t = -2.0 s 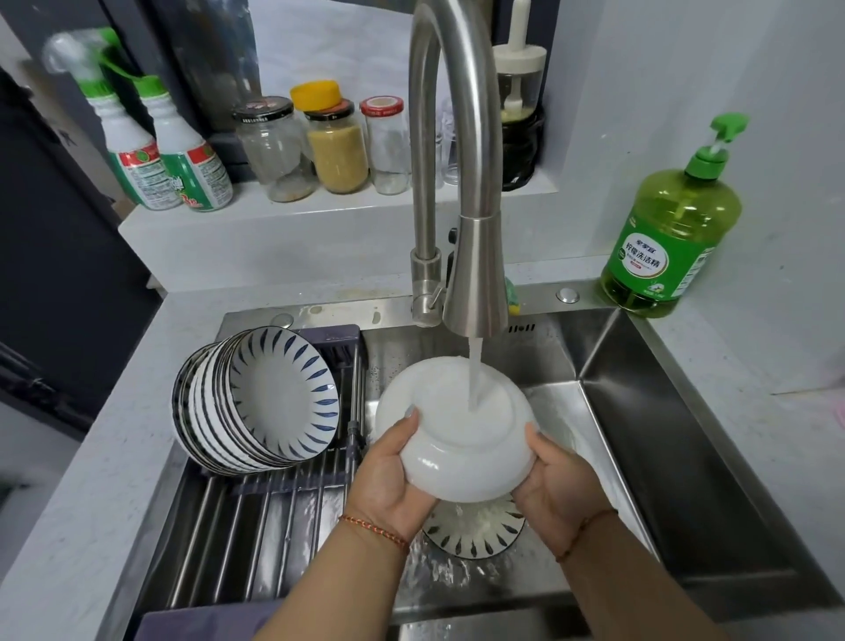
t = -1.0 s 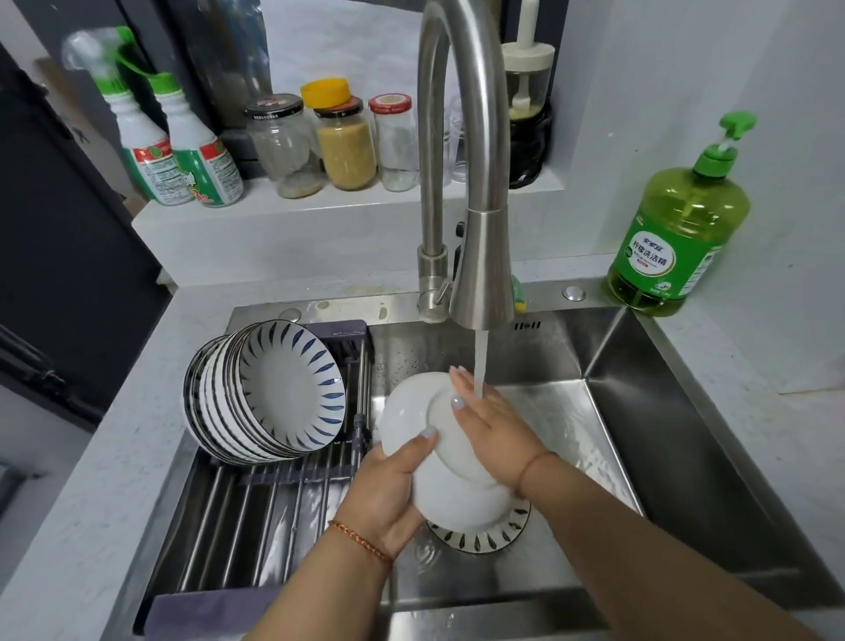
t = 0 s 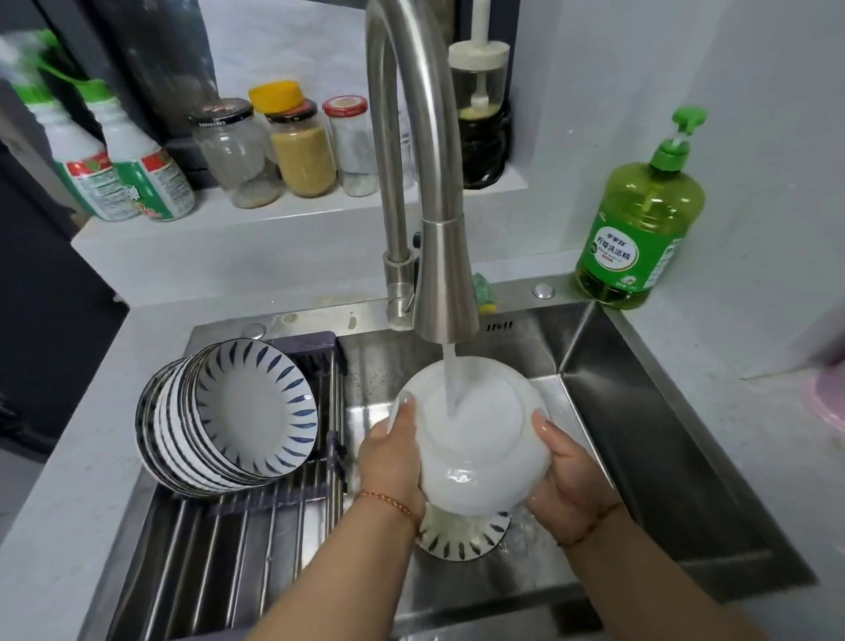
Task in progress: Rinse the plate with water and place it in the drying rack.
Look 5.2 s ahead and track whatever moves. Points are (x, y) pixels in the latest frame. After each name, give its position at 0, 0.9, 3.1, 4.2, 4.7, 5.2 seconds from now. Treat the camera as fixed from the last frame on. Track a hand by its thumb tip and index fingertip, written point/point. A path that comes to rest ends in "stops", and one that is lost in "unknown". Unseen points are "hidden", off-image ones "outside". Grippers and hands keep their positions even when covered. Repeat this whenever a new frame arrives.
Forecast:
white plate with blue petal rim: (470, 435) (441, 444) (246, 390) (262, 401) stops
white plate with blue petal rim: (461, 525) (461, 525) (461, 525) (461, 525) (461, 525) (455, 495)
left hand: (409, 390)/(423, 409) (393, 409)/(421, 411) (144, 406)/(179, 389) (362, 407)/(379, 392) (396, 448)/(417, 468) (398, 458)/(432, 474)
right hand: (531, 409)/(489, 402) (392, 465)/(374, 427) (220, 410)/(224, 447) (414, 450)/(406, 439) (529, 483)/(526, 481) (504, 496)/(504, 479)

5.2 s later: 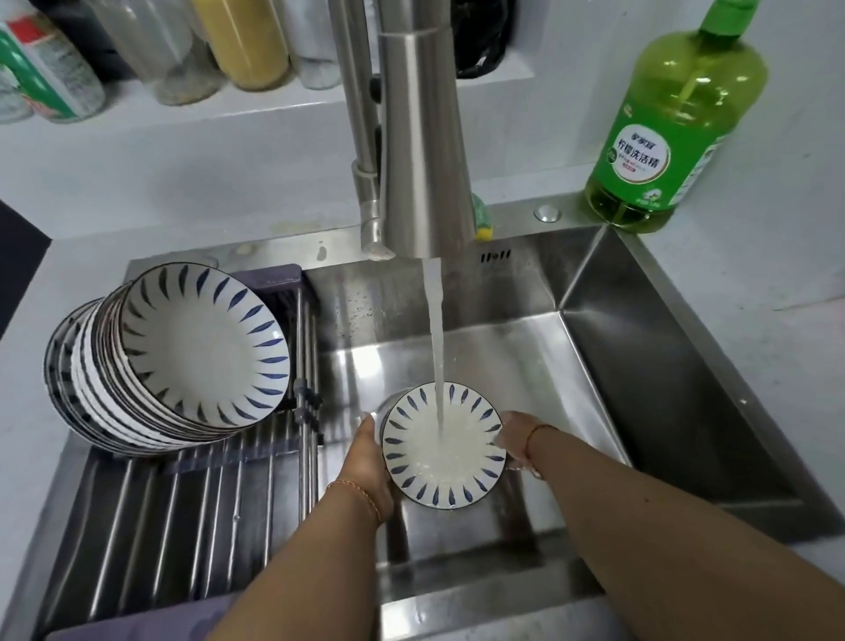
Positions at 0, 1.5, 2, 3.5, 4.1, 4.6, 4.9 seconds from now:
white plate with blue petal rim: (444, 445) (467, 405) (478, 418) (477, 403) (478, 419) (438, 359) (442, 343)
left hand: (378, 409)/(417, 425) (405, 401)/(431, 404) (405, 414)/(436, 411) (418, 391)/(439, 400) (467, 344)/(472, 369) (398, 327)/(440, 344) (390, 357)/(434, 360)
right hand: (497, 444)/(497, 425) (462, 505)/(450, 471) (443, 410)/(443, 355) (481, 504)/(460, 474) (497, 450)/(494, 442) (461, 386)/(449, 391) (475, 341)/(459, 334)

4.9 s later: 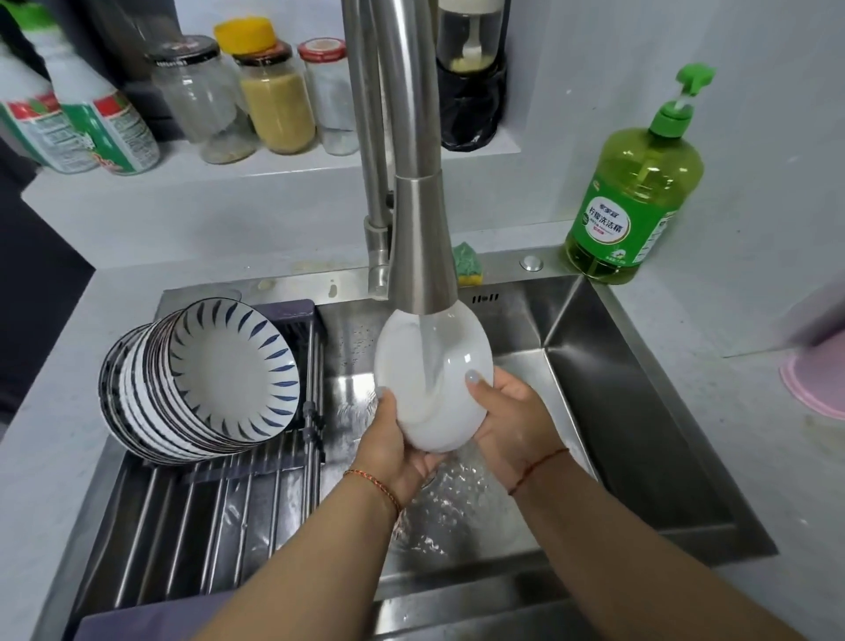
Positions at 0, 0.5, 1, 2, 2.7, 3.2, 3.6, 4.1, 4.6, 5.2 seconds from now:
white plate with blue petal rim: (433, 374) (412, 382) (437, 408) (442, 424) (416, 416) (424, 416) (406, 421) (394, 440) (350, 434) (195, 370)
left hand: (389, 384)/(426, 388) (386, 367)/(405, 356) (395, 408)/(394, 423) (374, 380)/(416, 380) (353, 375)/(391, 374) (360, 374)/(398, 367) (385, 376)/(383, 360) (357, 386)/(384, 404) (278, 399)/(299, 402) (98, 394)/(123, 354)
right hand: (460, 374)/(447, 367) (479, 373)/(453, 363) (474, 386)/(463, 379) (387, 421)/(370, 373) (373, 481)/(366, 423) (417, 415)/(430, 372) (414, 487)/(399, 455) (408, 461)/(409, 477) (353, 447)/(372, 468) (190, 388)/(204, 414)

